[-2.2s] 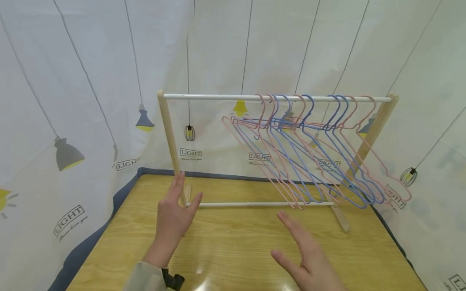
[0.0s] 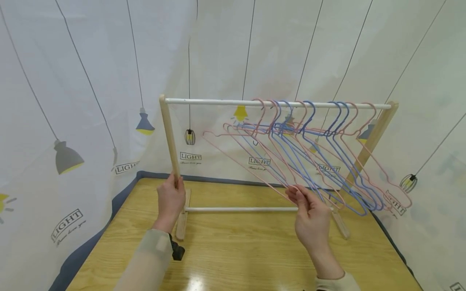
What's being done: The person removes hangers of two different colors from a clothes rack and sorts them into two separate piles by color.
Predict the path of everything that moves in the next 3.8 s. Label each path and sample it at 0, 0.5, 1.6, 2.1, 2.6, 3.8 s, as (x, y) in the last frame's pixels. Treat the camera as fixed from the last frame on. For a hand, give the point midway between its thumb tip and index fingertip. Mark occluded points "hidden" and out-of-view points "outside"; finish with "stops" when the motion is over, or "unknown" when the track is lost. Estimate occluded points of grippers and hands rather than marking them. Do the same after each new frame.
pink wire hanger: (253, 158) (262, 154) (259, 235) (246, 276) (244, 271) (244, 269)
right hand: (293, 186) (303, 184) (312, 252) (299, 274) (298, 271) (305, 201)

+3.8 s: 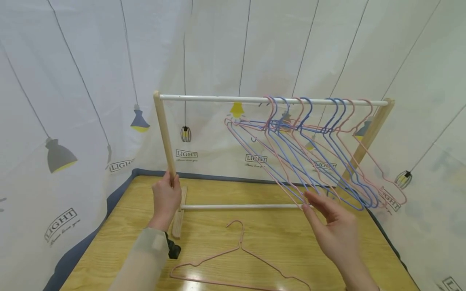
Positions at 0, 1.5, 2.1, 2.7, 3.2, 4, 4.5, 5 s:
pink wire hanger: (266, 155) (260, 150) (262, 186) (247, 237) (239, 256) (242, 259) stops
right hand: (301, 198) (308, 180) (313, 214) (301, 254) (291, 266) (312, 216) (308, 188) (307, 182)

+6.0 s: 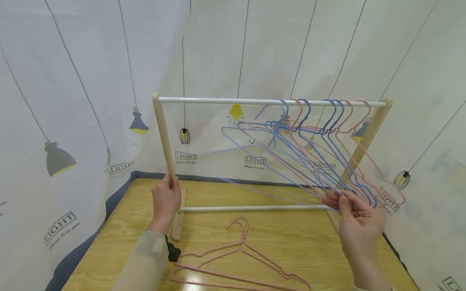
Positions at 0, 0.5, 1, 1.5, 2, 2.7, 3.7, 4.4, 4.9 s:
blue wire hanger: (262, 168) (278, 232) (315, 245) (317, 251) (319, 258) stops
blue wire hanger: (276, 150) (276, 150) (276, 150) (276, 150) (276, 150) (276, 150) (274, 152) (280, 150) (290, 152)
right hand: (332, 189) (335, 237) (369, 259) unknown

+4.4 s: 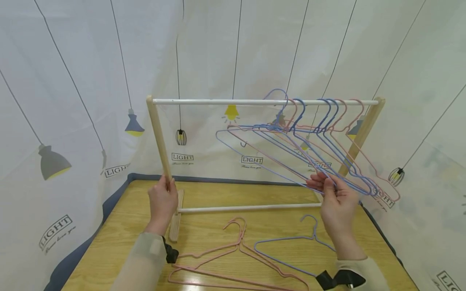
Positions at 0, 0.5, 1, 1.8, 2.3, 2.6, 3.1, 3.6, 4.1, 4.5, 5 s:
blue wire hanger: (275, 150) (284, 151) (293, 179) (287, 236) (312, 249) (315, 253) stops
right hand: (318, 173) (338, 177) (351, 206) (339, 246) (359, 262) (364, 265) (366, 246) (344, 218) (332, 193) (321, 185) (316, 182)

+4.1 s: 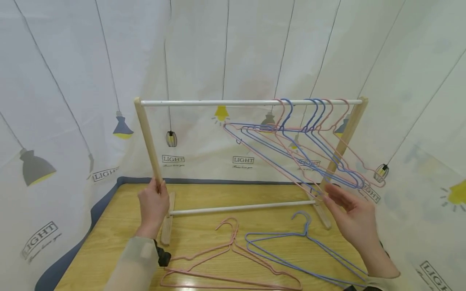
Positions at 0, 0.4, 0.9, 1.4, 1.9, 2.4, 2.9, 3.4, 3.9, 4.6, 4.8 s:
pink wire hanger: (275, 150) (272, 151) (272, 152) (269, 147) (244, 204) (233, 246) (233, 258) stops
right hand: (321, 190) (310, 183) (306, 180) (314, 174) (298, 212) (285, 244) (285, 251) (296, 218) (339, 183) (321, 186) (325, 186)

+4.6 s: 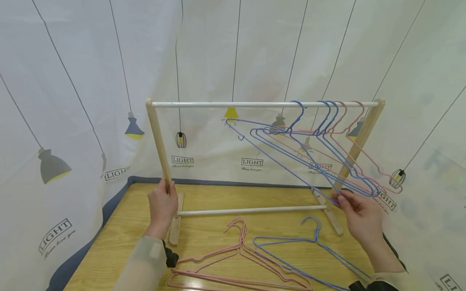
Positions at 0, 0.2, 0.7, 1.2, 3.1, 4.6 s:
blue hanger with small hooks: (287, 151) (287, 152) (293, 150) (303, 167) (314, 254) (314, 254)
right hand: (333, 191) (337, 191) (354, 183) (368, 201) unknown

